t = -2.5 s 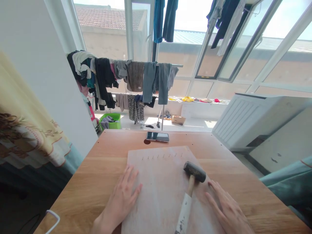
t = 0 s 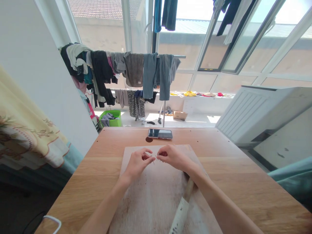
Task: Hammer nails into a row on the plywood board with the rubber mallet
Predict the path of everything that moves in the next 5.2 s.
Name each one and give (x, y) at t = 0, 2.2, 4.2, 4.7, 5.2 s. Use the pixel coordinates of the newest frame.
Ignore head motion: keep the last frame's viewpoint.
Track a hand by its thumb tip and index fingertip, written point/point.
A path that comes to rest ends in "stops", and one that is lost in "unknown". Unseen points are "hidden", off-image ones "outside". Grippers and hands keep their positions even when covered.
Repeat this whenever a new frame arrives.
plywood board: (162, 185) (170, 188) (173, 185) stops
rubber mallet: (189, 187) (189, 187) hidden hidden (138, 164)
left hand: (156, 157)/(153, 154) (130, 208)/(126, 196) unknown

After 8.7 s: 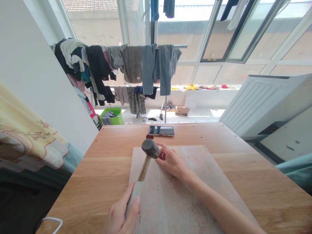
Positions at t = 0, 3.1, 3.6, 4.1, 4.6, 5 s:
rubber mallet: (145, 165) (144, 167) (155, 165) (148, 167) stops
left hand: (139, 195)/(138, 184) (135, 192)/(135, 183) (144, 189)/(145, 180) (141, 194)/(139, 183) (139, 192)/(136, 184) (139, 193)/(137, 184)
right hand: (158, 158)/(154, 146) (162, 158)/(158, 152) (164, 159)/(159, 147) (174, 162)/(170, 159) (192, 179)/(188, 186) (196, 179)/(189, 182)

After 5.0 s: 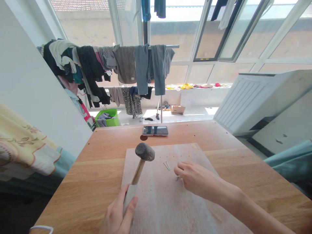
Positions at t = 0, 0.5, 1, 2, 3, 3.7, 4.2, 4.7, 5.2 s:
rubber mallet: (140, 168) (138, 167) (138, 166) (152, 162) (143, 165) (142, 166) (143, 165) (156, 159) (158, 162)
small metal nail: (175, 171) (162, 155) (160, 157) hidden (160, 157) stops
small metal nail: hidden hidden hidden hidden (167, 161) (167, 155) (166, 156) (167, 157) hidden
left hand: (131, 195)/(130, 186) (129, 195)/(128, 185) (130, 193)/(129, 184) (143, 186)/(143, 177) (137, 192)/(135, 182) (135, 192)/(133, 183) (136, 192)/(135, 182) (149, 183)/(149, 173) (150, 184)/(150, 174)
right hand: (188, 177)/(181, 181) (162, 155)/(162, 156) (161, 157)/(157, 151) (164, 158)/(158, 145) (164, 163)/(164, 159) (165, 153)/(165, 153) (168, 156)/(167, 153) (169, 157)/(166, 149) (171, 158)/(166, 146)

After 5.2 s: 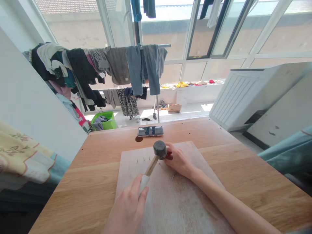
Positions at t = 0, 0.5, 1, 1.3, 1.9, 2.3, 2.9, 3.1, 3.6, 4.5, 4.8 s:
rubber mallet: (153, 164) (142, 161) (142, 163) (142, 164) (142, 164) (147, 163) (164, 162) (164, 163) (148, 164) stops
small metal nail: hidden (160, 166) (164, 165) (169, 154) stops
small metal nail: hidden hidden hidden (174, 175) (174, 175) (174, 175) (174, 175) (174, 175) (172, 177) (176, 154) (176, 155)
left hand: (145, 187)/(145, 177) (136, 187)/(133, 177) (138, 189)/(135, 178) (138, 190)/(134, 180) (137, 189)/(134, 180) (142, 188)/(139, 178) (157, 185)/(156, 175) (157, 186)/(156, 176) (143, 190)/(139, 179) stops
right hand: (166, 159)/(161, 146) (164, 170)/(162, 166) (168, 167)/(165, 169) (173, 153)/(168, 155) (171, 156)/(167, 155) (171, 156)/(167, 149) (173, 156)/(168, 144) (173, 157)/(168, 143) (180, 180)/(172, 183) (180, 155)/(171, 151) (178, 154)/(173, 145)

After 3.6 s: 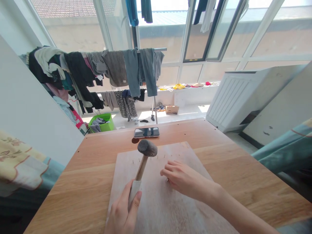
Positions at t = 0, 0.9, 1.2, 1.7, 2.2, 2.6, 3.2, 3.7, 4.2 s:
rubber mallet: (143, 164) (143, 166) (144, 165) (162, 158) (162, 158) (164, 160) (155, 164) (147, 164) (146, 163)
small metal nail: (167, 177) (172, 154) (171, 155) (171, 155) (171, 156) (171, 157) (171, 154) stops
small metal nail: (169, 177) (169, 177) (169, 177) (169, 177) (169, 177) (169, 177) (169, 177) (166, 174) (185, 161)
left hand: (137, 191)/(135, 180) (137, 191)/(135, 180) (137, 191)/(136, 180) (157, 180)/(158, 173) (158, 179)/(159, 172) (159, 182)/(158, 173) (148, 189)/(148, 178) (142, 188)/(140, 178) (141, 187)/(139, 177)
right hand: (174, 180)/(166, 183) (175, 155)/(166, 151) (173, 154)/(168, 146) (172, 154)/(170, 146) (172, 154)/(169, 144) (173, 155)/(169, 144) (176, 156)/(174, 144) (171, 173)/(167, 177) (190, 161)/(188, 165)

